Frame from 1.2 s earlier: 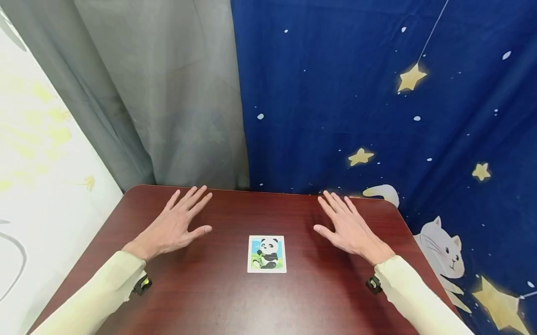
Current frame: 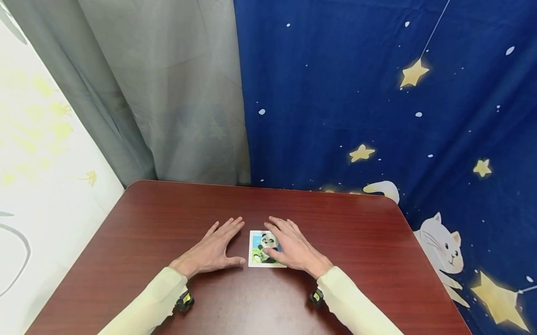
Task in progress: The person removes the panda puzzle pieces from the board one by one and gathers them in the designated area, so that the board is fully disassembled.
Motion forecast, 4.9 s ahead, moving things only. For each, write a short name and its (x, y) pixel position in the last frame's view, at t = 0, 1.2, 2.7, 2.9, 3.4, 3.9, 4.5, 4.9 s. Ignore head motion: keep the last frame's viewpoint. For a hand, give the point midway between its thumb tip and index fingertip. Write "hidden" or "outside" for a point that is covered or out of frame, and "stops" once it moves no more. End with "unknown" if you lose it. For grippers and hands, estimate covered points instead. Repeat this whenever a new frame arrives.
left hand: (239, 242) (247, 249) (247, 249) unknown
right hand: (260, 237) (250, 245) (247, 243) (248, 242) (249, 237) stops

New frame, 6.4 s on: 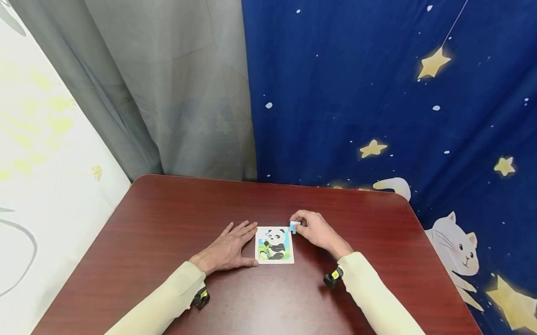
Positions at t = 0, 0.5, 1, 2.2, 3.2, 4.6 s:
blue sky corner puzzle piece: (294, 227) (308, 225) stops
right hand: (288, 225) (302, 224) (302, 224) (271, 235) (262, 238) (269, 238)

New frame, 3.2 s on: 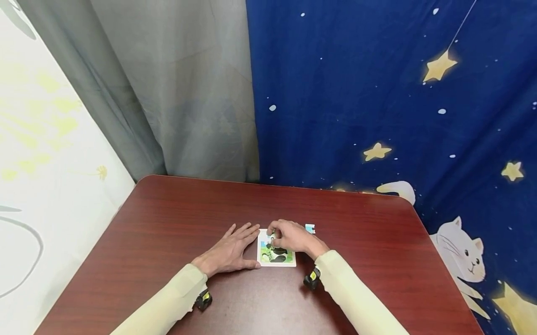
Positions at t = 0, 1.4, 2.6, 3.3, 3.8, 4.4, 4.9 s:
panda ear and eye puzzle piece: (274, 236) (277, 237) (293, 233) (313, 229) (322, 229) stops
right hand: (265, 240) (271, 241) (289, 233) (308, 230) (318, 229) (320, 228) (316, 223)

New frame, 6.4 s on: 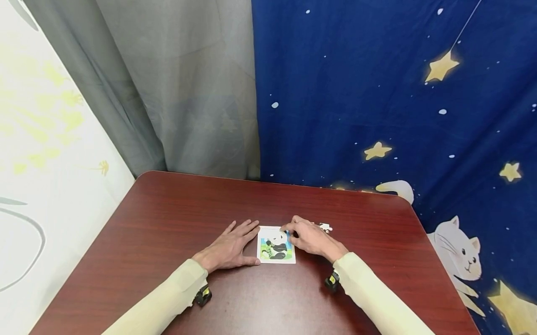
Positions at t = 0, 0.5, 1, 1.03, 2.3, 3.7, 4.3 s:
panda ear corner puzzle piece: (287, 234) (286, 235) (286, 233) (286, 232) (299, 230) (339, 228) (347, 234)
right hand: (279, 236) (278, 240) (277, 240) (277, 239) (293, 226) (333, 225) (341, 231)

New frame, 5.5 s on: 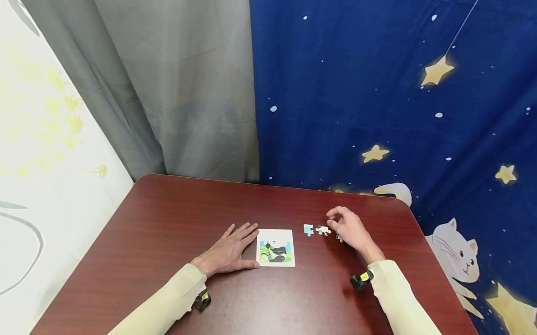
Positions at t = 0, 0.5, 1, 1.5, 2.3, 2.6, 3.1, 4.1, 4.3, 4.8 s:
blue and green edge puzzle piece: (264, 248) (264, 248) (264, 248) (264, 248) (265, 247) (265, 247) (267, 245) (284, 241) (291, 242) (303, 241)
right hand: (324, 220) (283, 234) (266, 246) (263, 248) (263, 248) (261, 250) (263, 248) (277, 240) (286, 242) (301, 242)

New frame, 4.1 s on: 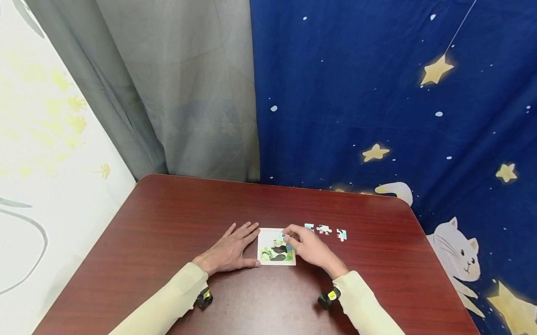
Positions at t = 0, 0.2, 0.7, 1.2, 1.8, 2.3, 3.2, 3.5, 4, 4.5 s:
blue and green edge puzzle piece: (284, 240) (292, 241) (304, 240) (310, 244) (310, 246) (310, 245) hidden hidden hidden hidden
right hand: (278, 239) (286, 241) (301, 241) (308, 245) (307, 244) (305, 241) (271, 245) stops

